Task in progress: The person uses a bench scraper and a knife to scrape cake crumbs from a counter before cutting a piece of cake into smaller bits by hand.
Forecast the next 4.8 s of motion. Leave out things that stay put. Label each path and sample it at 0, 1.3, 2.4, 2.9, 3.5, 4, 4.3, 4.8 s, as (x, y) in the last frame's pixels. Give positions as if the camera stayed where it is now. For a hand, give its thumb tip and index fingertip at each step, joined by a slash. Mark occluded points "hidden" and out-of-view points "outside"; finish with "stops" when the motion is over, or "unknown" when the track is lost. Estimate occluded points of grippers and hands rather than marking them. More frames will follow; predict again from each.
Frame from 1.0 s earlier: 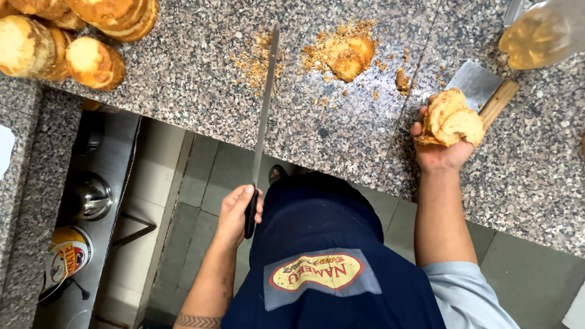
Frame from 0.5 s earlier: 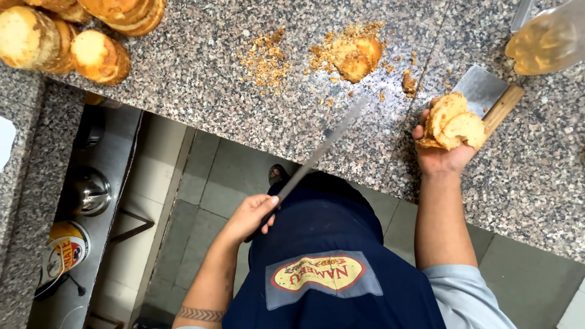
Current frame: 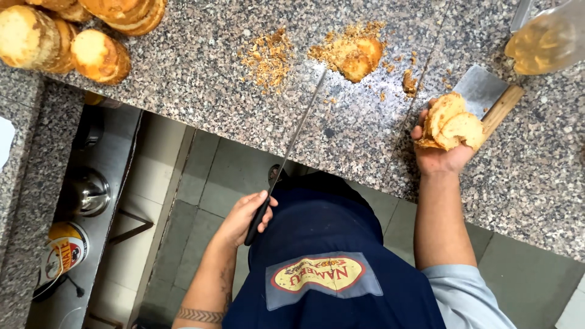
long knife with black handle: (290, 152) (315, 129) (331, 101) (332, 124) (356, 145) (294, 163) (327, 133) (361, 106)
bunch of cake trimmings: (450, 123) (454, 126) (455, 137) (450, 122) (466, 136) (464, 134) (461, 133) (457, 133)
small stack of round cake slices: (357, 58) (362, 48) (385, 25) (434, 47) (424, 53) (424, 53) (424, 53) (440, 36)
left hand: (263, 192)/(272, 205) (282, 175)/(280, 184) (302, 143)/(294, 154) (294, 174)/(291, 179) (323, 175)/(318, 188) (286, 170)/(293, 185) (292, 179)/(290, 186) (328, 139)/(318, 152)
right hand: (483, 119)/(451, 97) (486, 122)/(455, 101) (483, 133)/(457, 114) (480, 118)/(452, 97) (492, 130)/(471, 111) (489, 130)/(467, 112) (485, 127)/(462, 109) (483, 129)/(459, 109)

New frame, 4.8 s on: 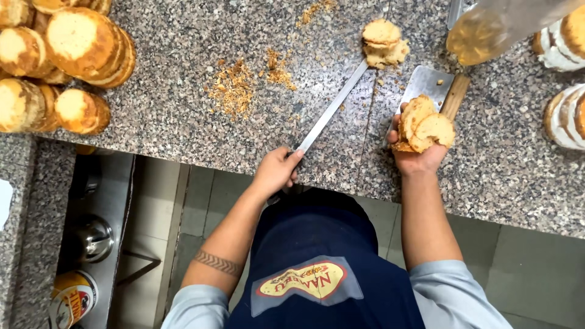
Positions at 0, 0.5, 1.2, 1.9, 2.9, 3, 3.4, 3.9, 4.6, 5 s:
long knife with black handle: (326, 116) (319, 131) (338, 97) (355, 82) (363, 87) (365, 90) (366, 93) (367, 88) (331, 166) (332, 146)
bunch of cake trimmings: (424, 125) (430, 131) (434, 135) (436, 132) (449, 142) (450, 143) (449, 147) (453, 154) (441, 126) (453, 139)
small stack of round cake slices: (382, 40) (381, 42) (399, 17) (421, 4) (437, 2) stops
small pale cake slice: hidden (414, 41) (414, 41) (414, 41) (414, 41) (414, 41) (450, 35) (451, 30) (451, 126) (455, 128)
left hand: (301, 151)/(295, 166) (284, 175)/(280, 186) (314, 132)/(310, 145) (331, 112)/(325, 127) (331, 122)/(317, 132) (333, 124)/(322, 134) (332, 124)/(325, 134) (332, 121)/(327, 131) (297, 180)/(288, 173) (293, 184)/(285, 188)
right hand: (447, 116)/(419, 102) (452, 123)/(429, 107) (456, 128)/(434, 111) (460, 125)/(438, 107) (473, 134)/(450, 116) (472, 135)/(450, 116) (471, 142)/(453, 121) (477, 150)/(461, 128) (467, 120)/(444, 101) (476, 133)/(455, 113)

